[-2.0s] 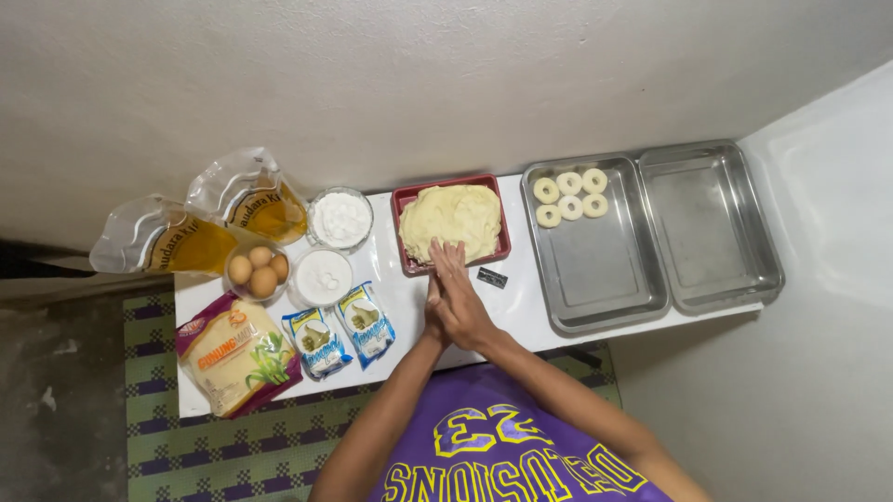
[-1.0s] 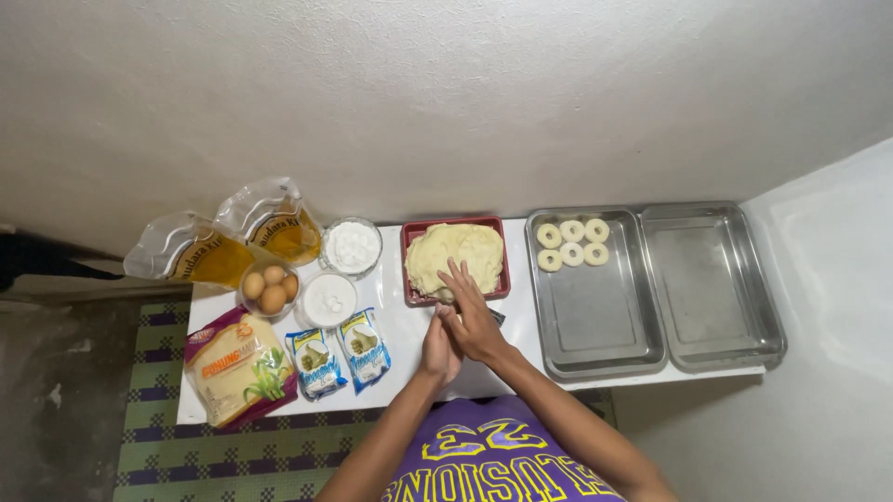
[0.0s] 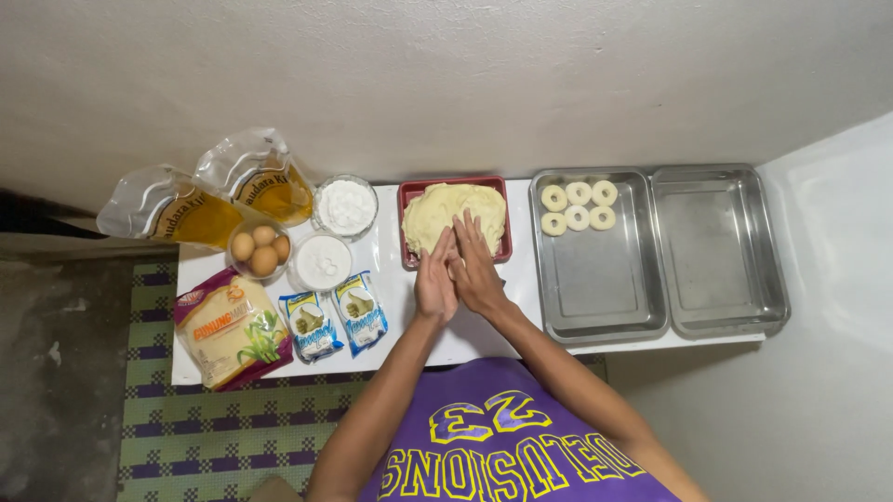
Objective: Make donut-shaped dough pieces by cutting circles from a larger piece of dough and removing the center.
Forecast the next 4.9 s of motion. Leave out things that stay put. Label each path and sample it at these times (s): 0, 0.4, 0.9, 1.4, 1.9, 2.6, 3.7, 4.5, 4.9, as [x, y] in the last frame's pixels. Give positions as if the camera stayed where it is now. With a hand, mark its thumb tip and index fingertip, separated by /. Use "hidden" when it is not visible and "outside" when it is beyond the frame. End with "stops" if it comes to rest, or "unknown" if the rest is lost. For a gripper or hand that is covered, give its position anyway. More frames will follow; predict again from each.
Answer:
small piece of pale dough: hidden hidden hidden [438, 283] [454, 281] [451, 282] [457, 278] [444, 289] [459, 285]
left hand: [423, 247]/[451, 227] [448, 269]/[452, 237] [423, 252]/[437, 229] [415, 248]/[424, 219] [430, 258]/[440, 227] [414, 261]/[427, 217] [439, 273]/[452, 233] [432, 265]/[430, 224] [440, 278]/[445, 230]
right hand: [449, 250]/[456, 216] [430, 272]/[437, 227] [426, 301]/[424, 255] [438, 285]/[441, 246] [463, 251]/[465, 216] [466, 260]/[459, 231] [473, 239]/[468, 206] [458, 280]/[441, 254] [472, 254]/[456, 226]

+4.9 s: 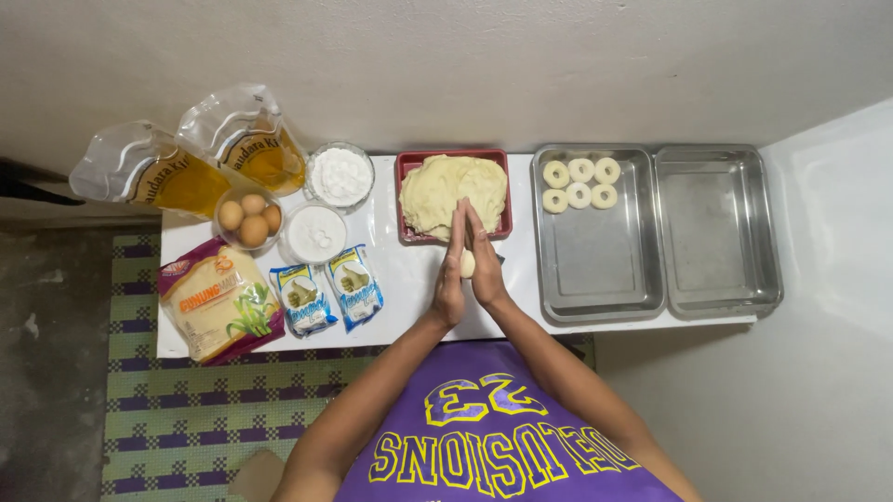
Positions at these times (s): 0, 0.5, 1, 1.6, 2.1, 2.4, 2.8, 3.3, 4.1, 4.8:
small piece of pale dough: [467, 264] [477, 265] [485, 265] [478, 266] [485, 266] [470, 260] [463, 256] [459, 258] [470, 266] [455, 270]
left hand: [450, 256]/[455, 207] [428, 239]/[416, 204] [444, 249]/[449, 233] [442, 253]/[454, 243] [452, 259]/[462, 249] [472, 274]/[480, 241] [467, 272]/[467, 241] [470, 269]/[467, 242] [444, 276]/[439, 250] [427, 293]/[436, 270]
right hand: [481, 232]/[465, 203] [488, 231]/[489, 262] [489, 229]/[475, 256] [481, 237]/[471, 250] [491, 232]/[483, 256] [488, 236]/[460, 238] [462, 255]/[449, 251] [473, 250]/[453, 256] [463, 268]/[465, 258] [461, 293]/[462, 261]

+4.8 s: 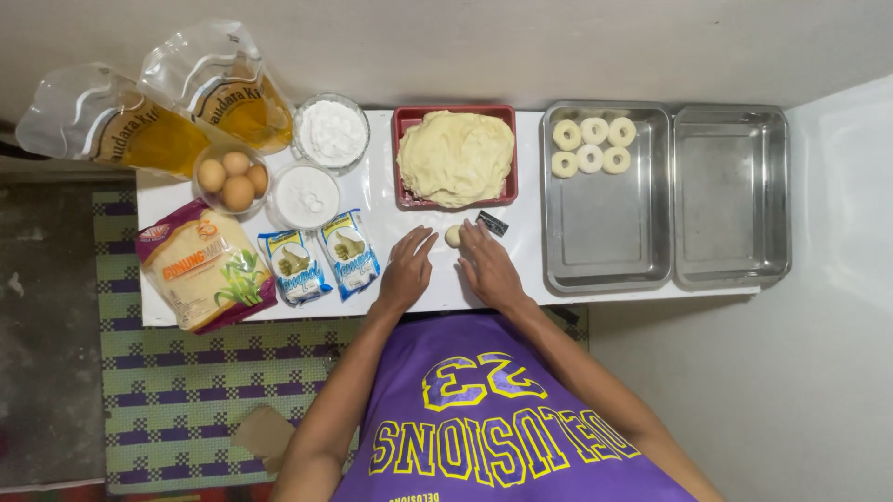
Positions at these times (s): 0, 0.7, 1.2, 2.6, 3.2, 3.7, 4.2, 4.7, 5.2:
small black rectangular cutter: [493, 223] [493, 223] [493, 222] [512, 217] stops
left hand: [424, 259]/[434, 235] [425, 260]/[431, 237] [424, 259]/[430, 238] [422, 254]/[422, 234] [424, 254]/[424, 235] [428, 254]/[428, 235] [429, 253]/[430, 234] [430, 256]/[432, 235] [438, 267]/[454, 239]
right hand: [461, 260]/[464, 227] [444, 274]/[454, 230] [493, 235]/[500, 216] [453, 252]/[454, 225] [452, 273]/[454, 232] [449, 271]/[454, 231] [442, 273]/[451, 231] [445, 267]/[452, 230] [449, 270]/[458, 231]

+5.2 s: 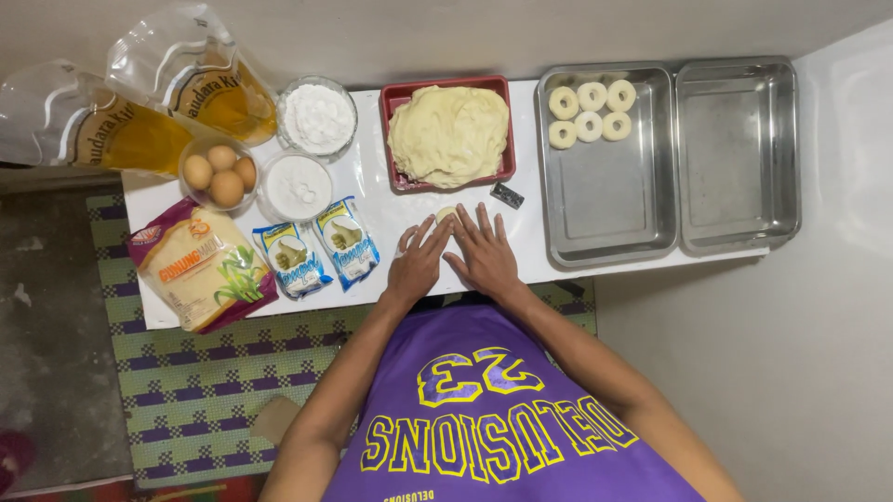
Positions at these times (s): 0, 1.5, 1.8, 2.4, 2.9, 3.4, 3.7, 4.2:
left hand: [435, 252]/[450, 223] [420, 253]/[432, 231] [417, 250]/[428, 225] [417, 251]/[426, 226] [430, 253]/[447, 229] stops

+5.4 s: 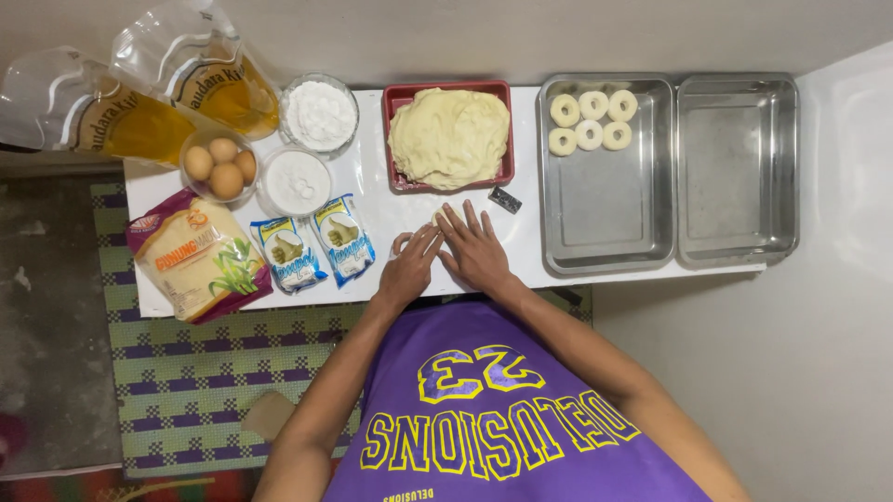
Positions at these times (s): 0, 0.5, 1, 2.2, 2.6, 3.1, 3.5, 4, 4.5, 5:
left hand: [426, 255]/[441, 234] [425, 248]/[445, 218] [421, 255]/[447, 225] [408, 254]/[416, 228] [411, 246]/[420, 228] [452, 237]/[448, 218] [451, 223]/[456, 210] [427, 250]/[439, 221] [416, 256]/[437, 227] [419, 255]/[434, 230]
right hand: [441, 254]/[439, 214] [447, 257]/[450, 218] [455, 257]/[454, 222] [448, 220]/[457, 204] [448, 219]/[455, 210] [457, 228]/[456, 218] [490, 210]/[488, 207] [455, 243]/[450, 211] [445, 246]/[441, 213] [439, 250]/[435, 214]

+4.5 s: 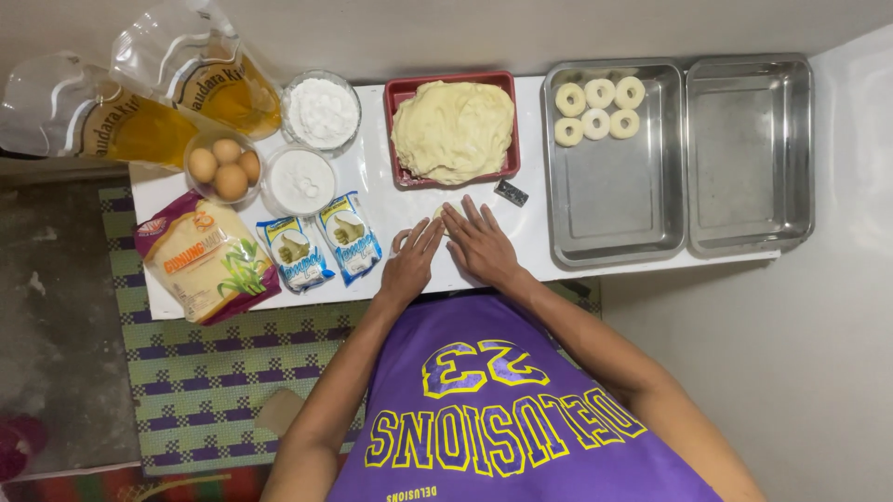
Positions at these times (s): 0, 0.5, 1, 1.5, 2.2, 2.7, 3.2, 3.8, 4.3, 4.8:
small black rectangular cutter: [511, 192] [511, 192] [511, 192] [511, 192] [513, 193] [486, 242] [495, 231] [506, 217] [512, 214] [510, 210]
left hand: [420, 254]/[441, 225] [423, 254]/[438, 228] [424, 252]/[446, 225] [433, 253]/[449, 219] [447, 246]/[451, 212] [441, 251]/[448, 220] [441, 253]/[448, 222] [455, 253]/[458, 216] [466, 249]/[461, 208] [462, 248]/[464, 211]
right hand: [449, 245]/[444, 212] [442, 248]/[438, 213] [454, 253]/[454, 217] [487, 230]/[483, 211] [508, 203]/[516, 186] [489, 245]/[467, 220] [484, 249]/[458, 218] [500, 225]/[501, 201] [505, 217]/[507, 203] [502, 216]/[504, 188]

